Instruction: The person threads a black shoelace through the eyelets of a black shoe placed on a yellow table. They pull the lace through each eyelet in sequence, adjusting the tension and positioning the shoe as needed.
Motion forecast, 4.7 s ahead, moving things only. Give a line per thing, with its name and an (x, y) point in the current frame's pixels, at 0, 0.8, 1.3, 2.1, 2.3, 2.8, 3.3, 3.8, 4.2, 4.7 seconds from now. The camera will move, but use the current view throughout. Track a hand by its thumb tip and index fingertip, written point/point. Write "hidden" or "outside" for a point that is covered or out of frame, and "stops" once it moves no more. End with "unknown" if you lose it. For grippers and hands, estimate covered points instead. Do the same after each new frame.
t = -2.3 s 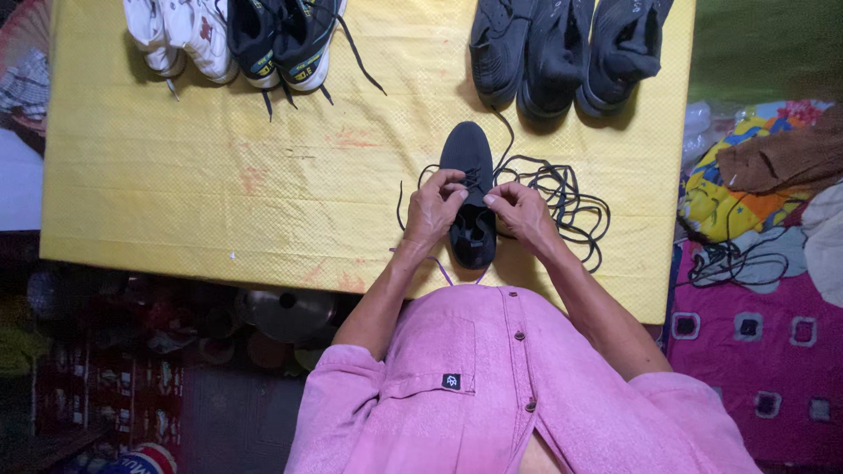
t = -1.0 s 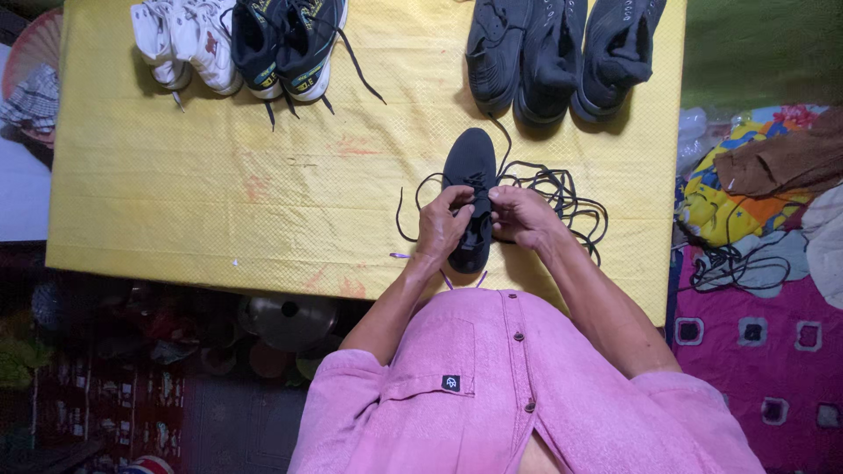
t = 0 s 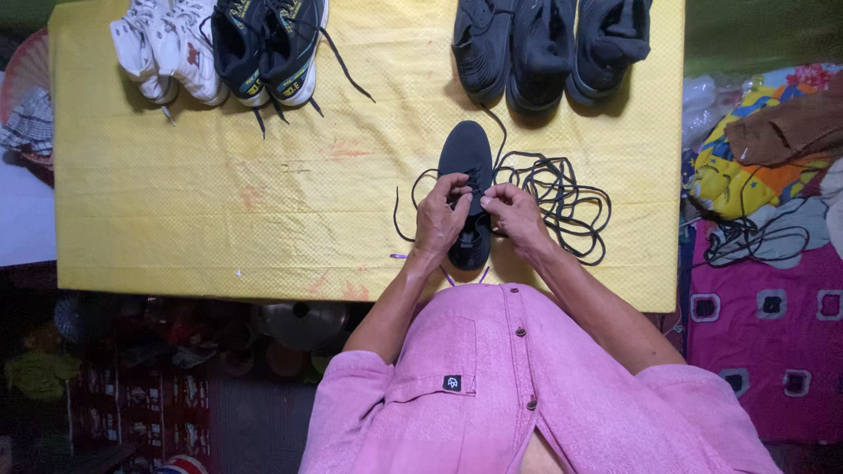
left hand: (469, 194)/(463, 175) (467, 195)/(459, 175) (467, 192)/(455, 181) (463, 196)/(451, 181) (463, 196)/(452, 183) (468, 198)/(457, 186) (473, 194)/(460, 184) (474, 193)/(465, 182) (465, 188)/(462, 170) (442, 190)/(442, 173)
right hand: (483, 202)/(485, 200) (484, 204)/(481, 193) (483, 203)/(482, 197) (479, 215)/(477, 205) (482, 216)/(477, 207) (482, 210)/(480, 199) (485, 200)/(482, 197) (489, 195)/(488, 192) (516, 185)/(512, 188) (539, 173)/(541, 164)

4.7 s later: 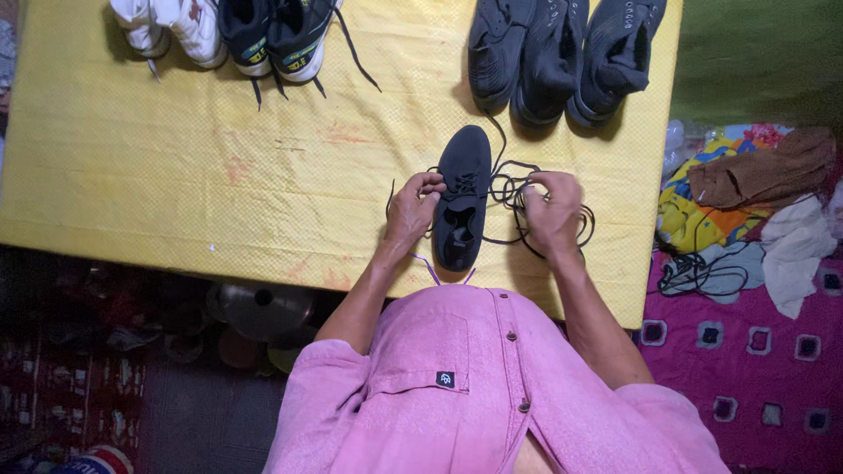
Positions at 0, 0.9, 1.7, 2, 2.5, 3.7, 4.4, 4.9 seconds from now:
black knit sneaker: (462, 196) (464, 197) (465, 197) (467, 196) (468, 197) (469, 198) (465, 180) (434, 81)
black shoelace: (465, 186) (465, 186) (465, 186) (465, 186) (465, 186) (473, 185) (467, 168) (434, 66)
left hand: (434, 194)/(436, 178) (440, 197)/(443, 175) (444, 200)/(450, 174) (445, 202)/(449, 174) (447, 211)/(452, 178) (444, 198)/(442, 187) (436, 193)/(439, 181) (397, 94)/(404, 86)
right hand: (529, 191)/(532, 183) (540, 188)/(542, 176) (488, 202)/(491, 194) (524, 191)/(527, 188) (493, 207)/(498, 192) (501, 198)/(494, 196) (503, 188)/(481, 191) (473, 85)/(446, 93)

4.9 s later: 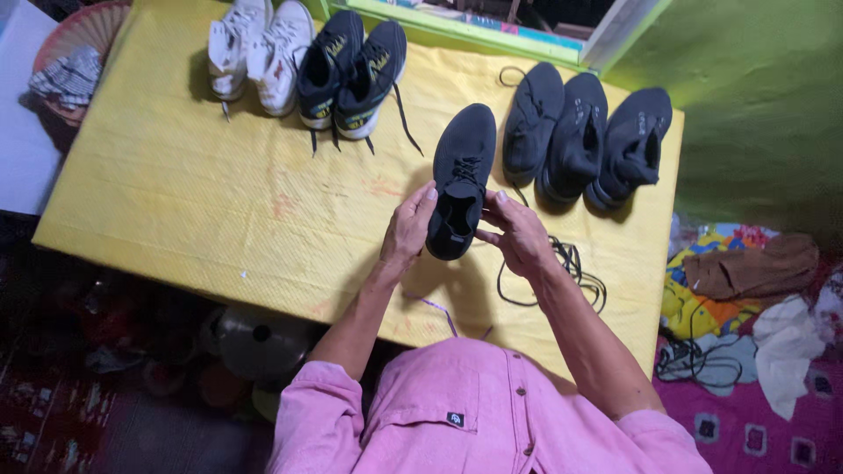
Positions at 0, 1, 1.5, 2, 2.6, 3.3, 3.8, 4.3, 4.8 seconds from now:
black knit sneaker: (461, 180) (421, 92) (422, 81) (401, 119) stops
black knit sneaker: (532, 122) (532, 122) (532, 122) (532, 122) (542, 148) (517, 222) (500, 284) (496, 309) (494, 305)
black shoelace: (465, 170) (419, 64) (423, 56) (432, 183) stops
black shoelace: (532, 103) (532, 103) (532, 103) (532, 103) (532, 103) (507, 202) (493, 262) (496, 276) (489, 275)
left hand: (431, 188)/(434, 181) (403, 82)/(399, 86) (422, 106)/(410, 91) (436, 127)/(431, 109) (534, 182)/(531, 154) (488, 285)/(499, 271) (487, 345)/(491, 332) (488, 308)/(504, 287) (455, 266)/(452, 246)
right hand: (499, 193)/(473, 194) (450, 91)/(436, 104) (455, 93)/(438, 108) (479, 115)/(458, 125) (555, 194)/(537, 192) (536, 249)/(527, 234) (517, 312)/(511, 298) (510, 300)/(513, 279) (524, 292)/(526, 290)

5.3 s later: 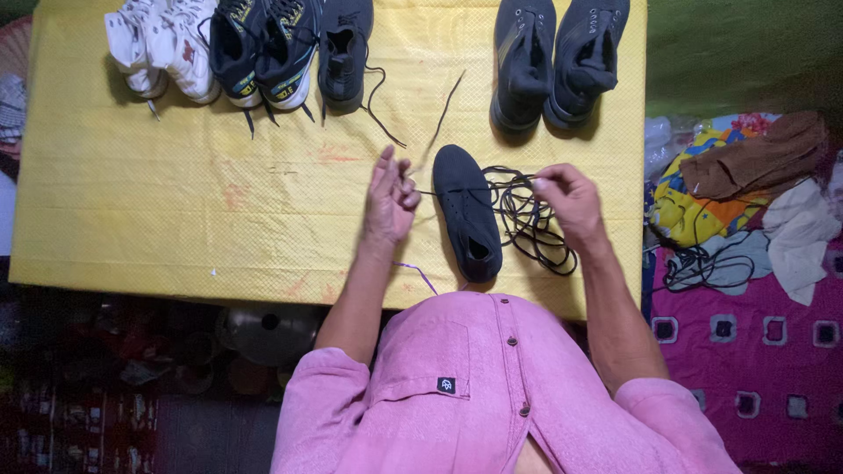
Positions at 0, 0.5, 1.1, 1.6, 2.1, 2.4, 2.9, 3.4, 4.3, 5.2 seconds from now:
black shoelace: (470, 190) (493, 176) (505, 191) (503, 188) (505, 179) (505, 180) (500, 180) (484, 196) (475, 196) (471, 200)
left hand: (391, 163)/(392, 150) (404, 163)/(396, 143) (488, 219)/(482, 180) (465, 197)/(467, 182) (462, 208)/(442, 195) (467, 207)/(446, 183) (489, 198)/(488, 174) (475, 198)/(473, 180) (455, 194)/(439, 175) (451, 209)/(434, 188)
right hand: (537, 182)/(535, 177) (636, 139)/(625, 133) (583, 142)/(569, 122) (603, 151)/(598, 132) (613, 177)/(622, 139) (629, 155)/(636, 149) (542, 174)/(549, 158) (530, 182)/(537, 155) (501, 193)/(500, 192) (486, 202)/(490, 198)

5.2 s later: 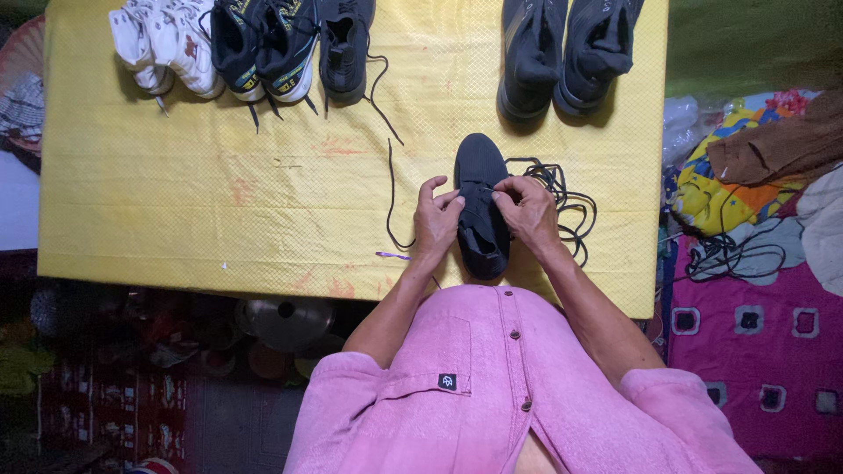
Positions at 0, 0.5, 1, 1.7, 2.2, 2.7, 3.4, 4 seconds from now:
right hand: (496, 193)/(500, 188) (476, 188)/(480, 187) stops

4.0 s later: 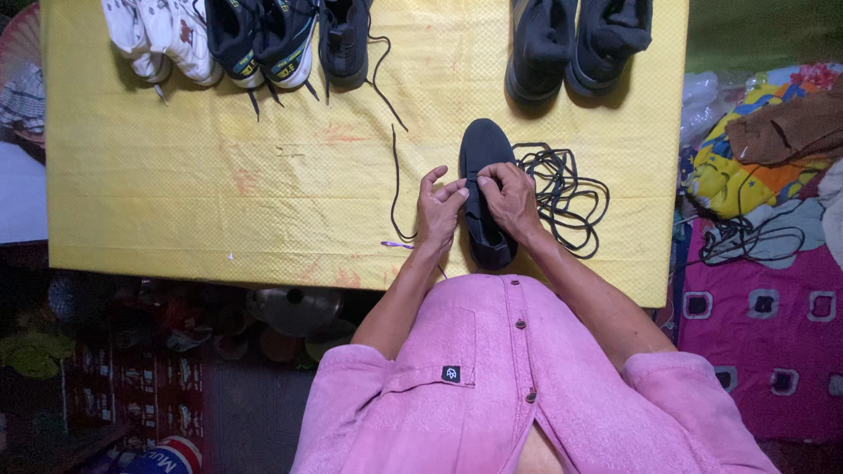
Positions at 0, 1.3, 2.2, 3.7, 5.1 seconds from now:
left hand: (464, 193)/(445, 170) (470, 191)/(451, 164) (467, 191)/(450, 166) (477, 191)/(453, 162) (474, 186)/(475, 180)

